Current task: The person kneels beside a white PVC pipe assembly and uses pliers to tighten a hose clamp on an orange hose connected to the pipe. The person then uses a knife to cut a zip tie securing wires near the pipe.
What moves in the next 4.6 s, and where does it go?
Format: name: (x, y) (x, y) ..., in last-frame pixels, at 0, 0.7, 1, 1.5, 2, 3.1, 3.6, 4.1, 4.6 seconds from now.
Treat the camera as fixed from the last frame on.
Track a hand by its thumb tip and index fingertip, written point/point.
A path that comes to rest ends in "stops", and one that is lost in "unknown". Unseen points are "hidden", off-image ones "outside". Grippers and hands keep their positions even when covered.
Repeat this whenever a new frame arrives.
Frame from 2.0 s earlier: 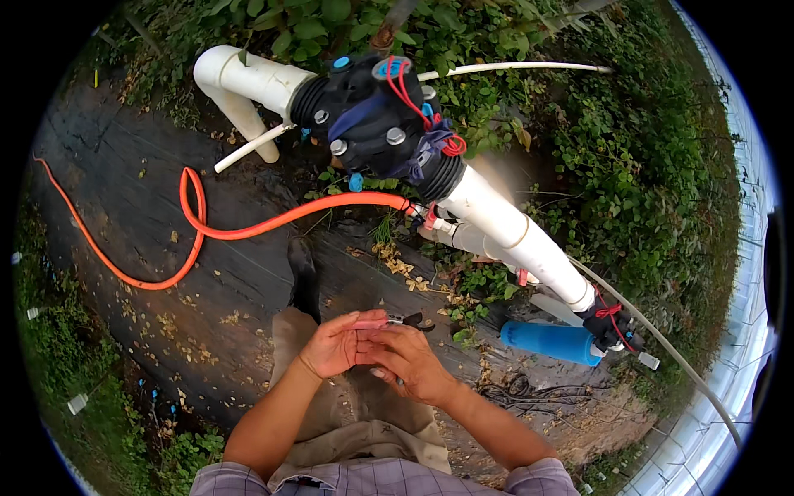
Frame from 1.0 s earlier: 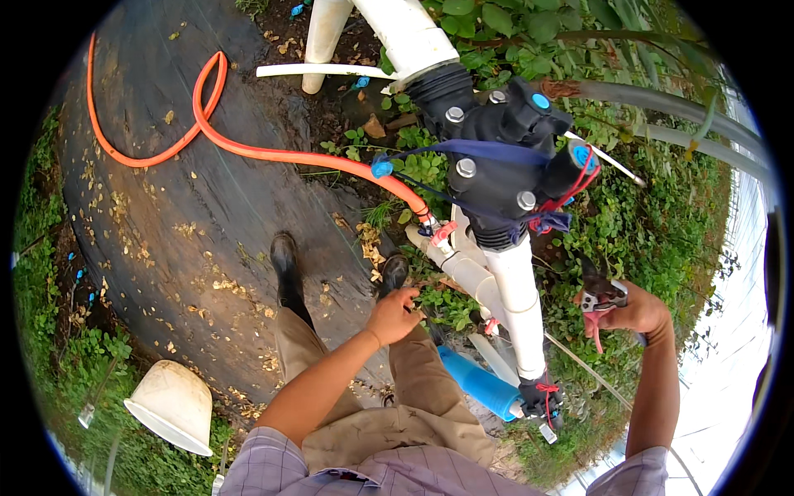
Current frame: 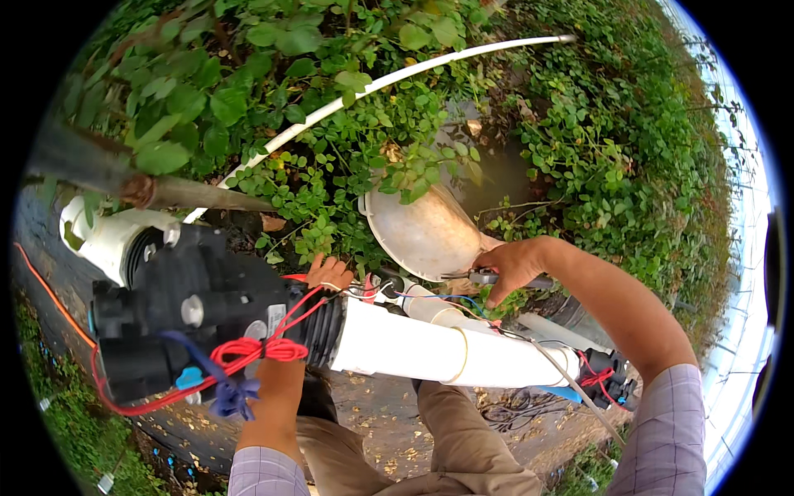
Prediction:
pruning shears with pink and grey handles: (484, 277) (435, 284) (428, 283) (450, 266) (482, 285) (399, 290) (424, 294) (414, 290) (408, 288)
left hand: (344, 284)/(343, 280) (329, 314)/(340, 295) (329, 312)/(340, 298) (330, 311)/(336, 297) (371, 281)/(376, 281) (389, 273)/(398, 290) (399, 293)/(397, 292) (389, 315)/(371, 277) (374, 316)/(374, 283)
right hand: (493, 306)/(478, 272) (454, 298)/(440, 272) (447, 301)/(439, 273) (457, 288)/(465, 260) (482, 309)/(484, 276) (412, 307)/(409, 273) (445, 304)/(433, 298) (438, 297)/(423, 278) (428, 283)/(414, 274)

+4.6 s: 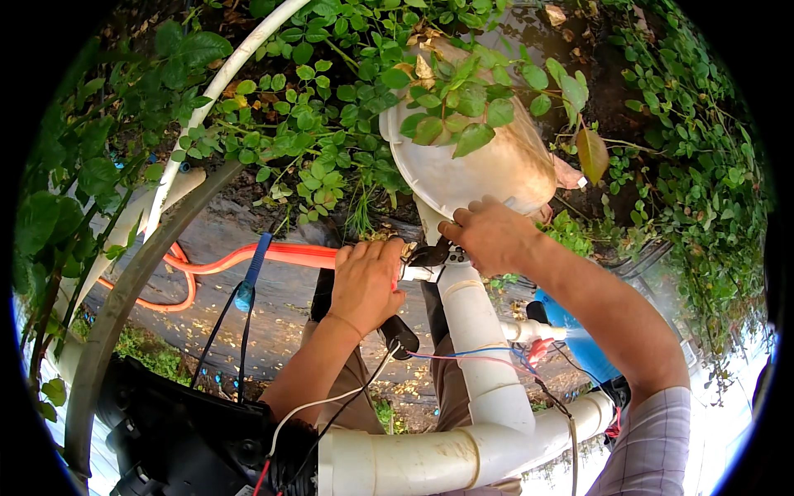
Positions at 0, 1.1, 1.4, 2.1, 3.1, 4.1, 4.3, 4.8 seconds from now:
pruning shears with pink and grey handles: (447, 253) (447, 251) (450, 252) (450, 255) (447, 249) (460, 247) (468, 249) (463, 242)
left hand: (398, 291)/(400, 247) (399, 277)/(401, 255) (402, 278)/(402, 255) (402, 276)/(401, 256) (401, 273)/(405, 251) (460, 261)/(449, 237) (451, 259)/(445, 237) (447, 257)/(443, 235)
right hand: (474, 249)/(456, 231) (480, 259)/(451, 228) (482, 260)/(454, 227) (475, 266)/(452, 233) (460, 273)/(477, 270) (466, 273)/(479, 268) (491, 268)/(491, 248) (487, 242)/(486, 231)

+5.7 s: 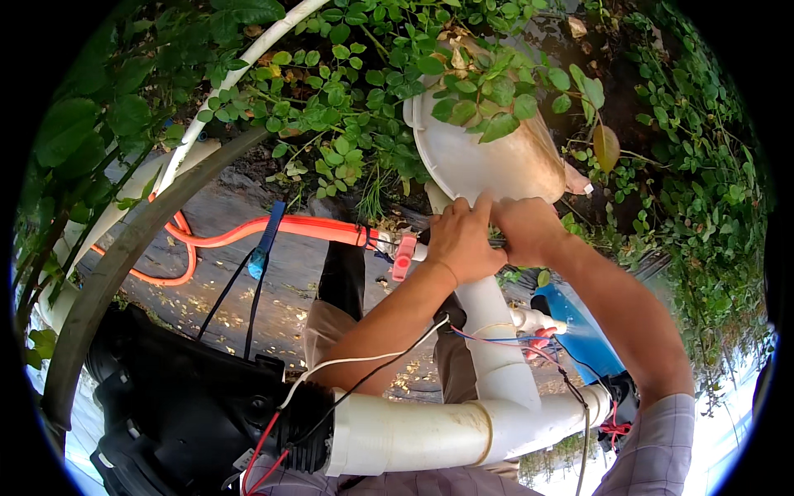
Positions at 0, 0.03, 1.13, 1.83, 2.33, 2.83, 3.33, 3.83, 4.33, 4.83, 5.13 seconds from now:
pruning shears with pink and grey handles: (496, 232) (496, 235) hidden (476, 211) (464, 205) (468, 224) (463, 244) (464, 240) (463, 238) (464, 248) (467, 252)
left hand: (485, 252)/(484, 195) (489, 250)/(486, 194) (474, 244)/(478, 238) (471, 230)/(477, 222) (467, 216)/(477, 213) (437, 261)/(447, 210) (421, 286)/(409, 226) (422, 276)/(407, 226) (418, 274)/(407, 228) (423, 277)/(407, 227) (426, 278)/(406, 230)
right hand: (509, 246)/(495, 219) (508, 245)/(495, 217) (507, 226)/(503, 226) (482, 202)/(483, 191) (471, 187)/(467, 170) (497, 217)/(489, 200) (514, 259)/(510, 247) (497, 234)/(491, 204) (490, 231)/(483, 206) (493, 259)/(491, 235) (493, 275)/(492, 262)

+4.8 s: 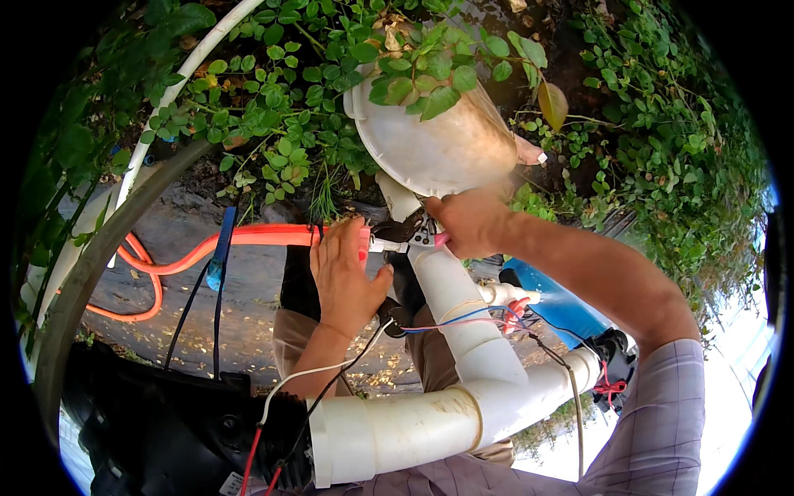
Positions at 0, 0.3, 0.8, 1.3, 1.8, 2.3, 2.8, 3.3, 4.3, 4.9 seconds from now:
pruning shears with pink and grey handles: (423, 233) (426, 236) (451, 222) (446, 221) (445, 200) (448, 205) (451, 211) (443, 208) (429, 201) (461, 205)
left hand: (385, 268)/(361, 220) (388, 268)/(361, 222) (445, 240)/(437, 195) (443, 225)/(436, 222) (429, 216)/(429, 219) (431, 211)/(431, 203) (437, 222)/(436, 195) (436, 221)/(439, 205) (402, 246)/(398, 194) (387, 218)/(367, 216)
right hand: (454, 240)/(448, 216) (456, 256)/(454, 243) (460, 251)/(458, 245) (458, 220)/(462, 218) (453, 211)/(451, 194) (447, 197)/(445, 185) (470, 216)/(457, 207) (449, 203)/(449, 195) (481, 205)/(473, 201) (483, 224)/(473, 207)

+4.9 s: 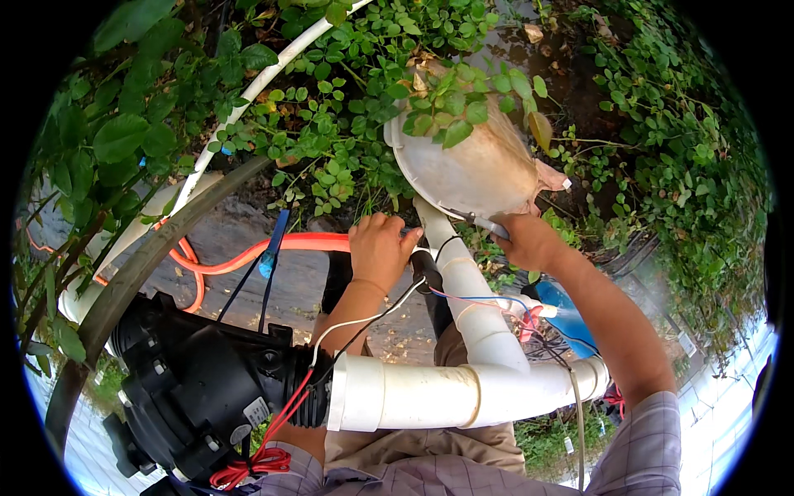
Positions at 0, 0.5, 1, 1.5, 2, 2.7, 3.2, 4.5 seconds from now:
pruning shears with pink and grey handles: (483, 223) (491, 211) (455, 176) (403, 147) (668, 451) (358, 412) (365, 407) (359, 403)
red hose valve handle: (394, 258) (394, 258) (394, 258) (394, 258) (394, 258) (413, 234) (416, 215) (415, 222)
left hand: (418, 233)/(401, 231) (406, 234)/(402, 227) (417, 238)/(419, 221) (379, 290)/(375, 274) (362, 378)/(355, 363) (369, 420)/(371, 418) (376, 416)/(378, 416) (371, 411)/(372, 412)
right hand: (502, 240)/(494, 225) (502, 231)/(499, 217) (482, 204)/(480, 188) (420, 169)/(429, 156) (599, 384)/(566, 323) (397, 229)/(429, 219) (402, 207)/(426, 207) (408, 209)/(436, 204)

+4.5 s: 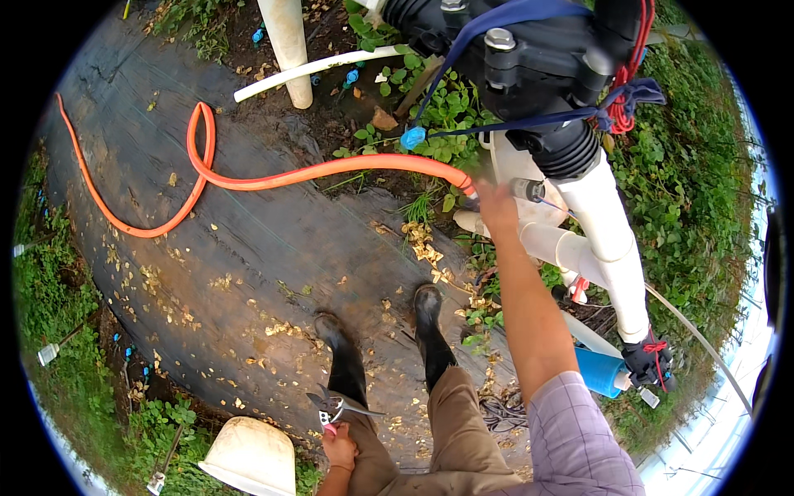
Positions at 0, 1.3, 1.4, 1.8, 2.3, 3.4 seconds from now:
pruning shears with pink and grey handles: (330, 412) (336, 407) (339, 408) (363, 408) (356, 395) (505, 315)
left hand: (345, 424)/(344, 426) (349, 419)/(353, 423) (354, 418)/(358, 422) (376, 418)/(381, 424) (372, 408)/(375, 412) (467, 400)/(456, 378)
right hand: (485, 185)/(499, 194) (484, 211)/(496, 193) (481, 208)/(495, 185) (478, 211)/(486, 194) (465, 329)/(468, 315) (533, 349)/(528, 335)

